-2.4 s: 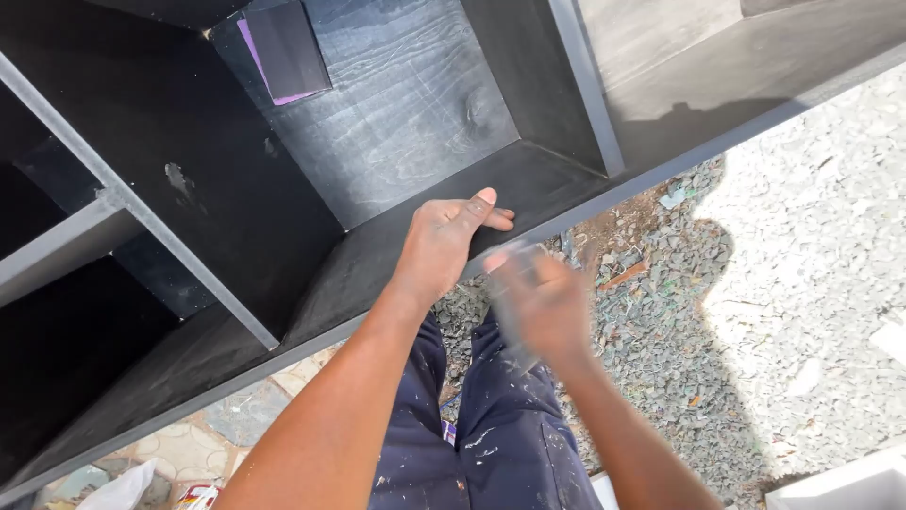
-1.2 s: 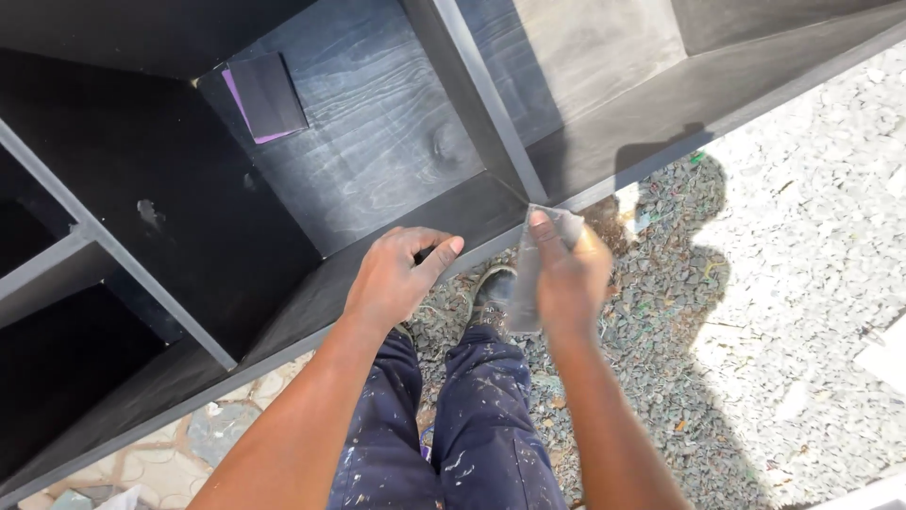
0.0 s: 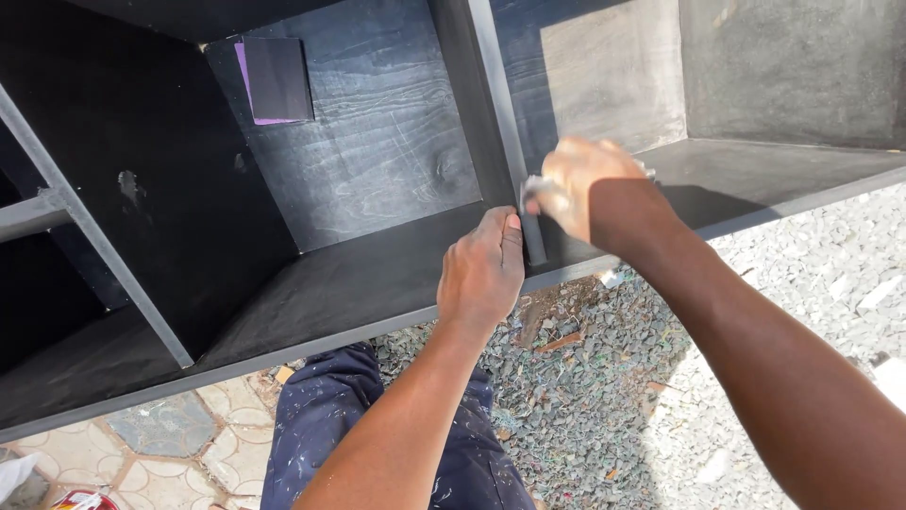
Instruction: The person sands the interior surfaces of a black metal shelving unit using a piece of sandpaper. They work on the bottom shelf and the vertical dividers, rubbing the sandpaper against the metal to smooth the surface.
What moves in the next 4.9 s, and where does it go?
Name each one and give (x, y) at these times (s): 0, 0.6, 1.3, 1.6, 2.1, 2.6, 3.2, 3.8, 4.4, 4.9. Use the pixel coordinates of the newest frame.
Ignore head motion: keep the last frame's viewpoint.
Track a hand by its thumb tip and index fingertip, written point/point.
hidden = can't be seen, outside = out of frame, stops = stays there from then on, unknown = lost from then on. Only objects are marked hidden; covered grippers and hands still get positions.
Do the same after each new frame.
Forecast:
worn folded gray sandpaper: (545, 191) (494, 294) (222, 361) (246, 353) (185, 374) (191, 370) (154, 388) (196, 381) (127, 394) (361, 302)
left hand: (507, 221)/(515, 221) (444, 328)/(450, 293) (143, 401)/(138, 372) (112, 360)/(126, 354) (118, 389)/(134, 389) (100, 383)/(125, 375) outside/(67, 386) outside/(62, 379) (37, 391)/(100, 367) (350, 419)/(292, 368)
right hand: (531, 207)/(557, 206) (473, 297)/(501, 300) (209, 382)/(229, 363) (232, 375)/(261, 356) (175, 393)/(201, 377) (181, 387)/(208, 377) (146, 408)/(178, 398) (187, 397)/(221, 396) (103, 414)/(135, 392) (349, 292)/(365, 300)

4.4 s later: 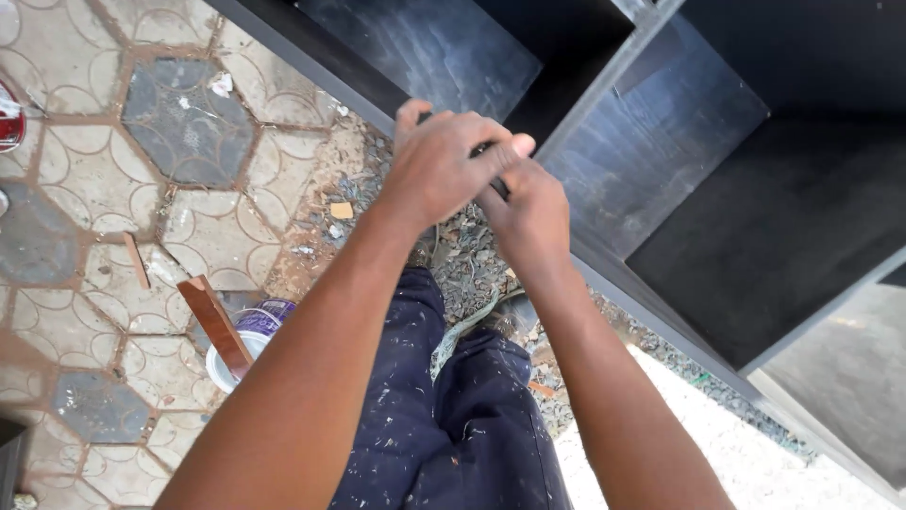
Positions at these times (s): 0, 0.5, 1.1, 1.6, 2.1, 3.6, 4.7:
worn folded gray sandpaper: (498, 186) (707, 307) (680, 324) (574, 263) (595, 266) (700, 207) (599, 228)
left hand: (535, 139)/(516, 149) (583, 358)/(629, 300) (568, 241)/(556, 247) (588, 197)/(589, 200) (529, 115)/(541, 127) (636, 245)/(592, 225) (549, 184)/(532, 184)
right hand: (466, 178)/(491, 187) (709, 293)/(712, 309) (624, 330)/(649, 296) (572, 310)/(576, 266) (565, 285)/(566, 244) (718, 202)/(726, 196) (609, 243)/(597, 236)

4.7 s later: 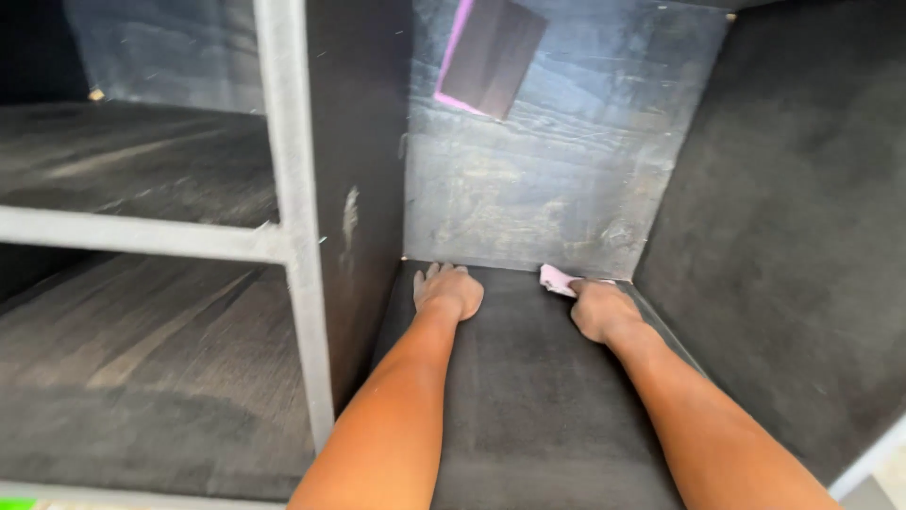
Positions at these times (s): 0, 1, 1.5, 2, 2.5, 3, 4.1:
worn folded gray sandpaper: (563, 282) (448, 267) (480, 281) (520, 298) outside outside outside
left hand: (469, 276)/(460, 271) (534, 264)/(501, 268) (516, 241)/(480, 251) (540, 242)/(510, 239) outside outside outside
right hand: (580, 302)/(567, 289) (440, 274)/(445, 273) (462, 291)/(463, 281) (479, 322)/(476, 315) outside outside outside

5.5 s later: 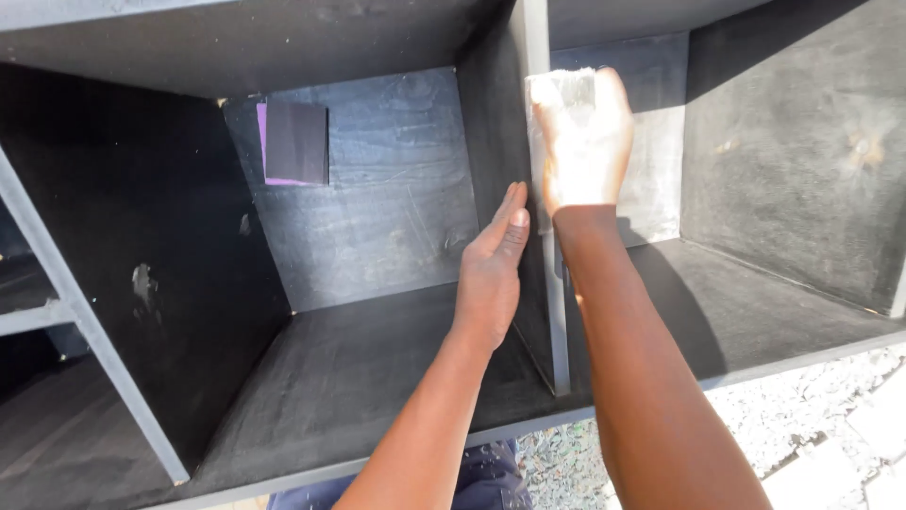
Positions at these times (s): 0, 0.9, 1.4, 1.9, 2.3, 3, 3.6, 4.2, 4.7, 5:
worn folded gray sandpaper: (563, 106) (616, 371) (561, 353) (447, 371) (465, 297) (381, 294) (492, 317) (492, 311) (384, 353) (282, 393)
left hand: (524, 208)/(519, 187) (561, 380)/(540, 342) (539, 372)/(521, 351) (446, 367)/(445, 342) (420, 318)/(416, 308) (327, 298)/(319, 305) (447, 301)/(449, 300) (330, 312)/(304, 316) (345, 274)/(333, 277) (241, 292)/(264, 291)
right hand: (528, 94)/(564, 91) (591, 340)/(603, 339) (551, 355)/(574, 366) (437, 404)/(444, 367) (437, 305)/(465, 293) (322, 303)/(358, 291) (437, 335)/(475, 312) (429, 316)/(476, 302) (290, 321)/(306, 314) (216, 436)/(237, 429)

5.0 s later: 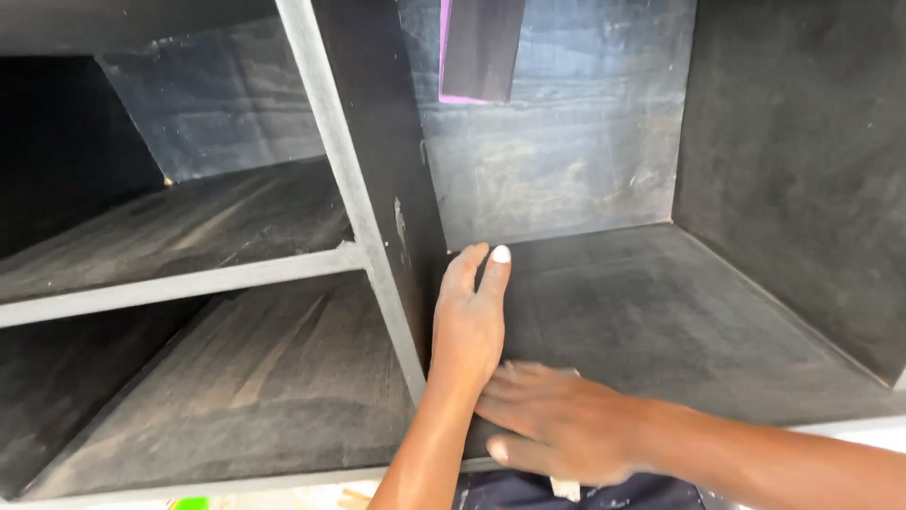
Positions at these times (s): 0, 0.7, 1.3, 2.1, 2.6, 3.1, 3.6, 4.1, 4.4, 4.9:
worn folded gray sandpaper: (545, 375) (513, 458) (711, 445) outside outside (774, 443) outside (900, 450) (886, 467) (760, 506)
left hand: (494, 252)/(489, 247) (510, 353)/(510, 316) (671, 385)/(665, 346) outside (840, 426)/(846, 427) (720, 372)/(729, 358) outside/(880, 378) outside outside (775, 394)/(733, 398)
right hand: (484, 423)/(490, 411) outside/(449, 459) (621, 481)/(619, 454) outside outside (736, 485)/(692, 466) outside (876, 436)/(883, 445) outside (758, 443)/(758, 477)

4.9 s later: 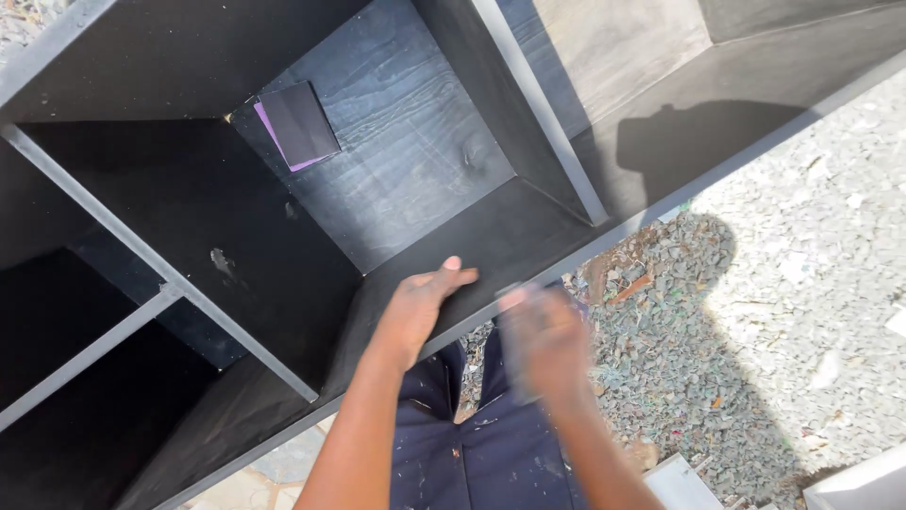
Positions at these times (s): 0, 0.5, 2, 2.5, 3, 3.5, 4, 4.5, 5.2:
worn folded gray sandpaper: (521, 340) (390, 421) (221, 466) (247, 446) (243, 388) (256, 361) (273, 321) (355, 230) (326, 157)
black sandpaper sheet with purple backing: (297, 126) (297, 126) (297, 126) (297, 126) (297, 126) (297, 126) (297, 126) (297, 126) (299, 145)
left hand: (456, 255)/(476, 273) (356, 334)/(377, 334) (152, 441)/(178, 444) (111, 476)/(160, 459) (212, 399)/(238, 376) (220, 377)/(226, 367) (233, 332)/(236, 307) (335, 247)/(328, 229) (319, 238)/(317, 234)
right hand: (499, 296)/(520, 321) (372, 374)/(412, 394) (253, 468)/(237, 455) (291, 435)/(285, 423) (264, 376)/(274, 364) (272, 347)/(283, 340) (273, 297)/(288, 276) (347, 214)/(348, 206) (327, 152)/(335, 152)

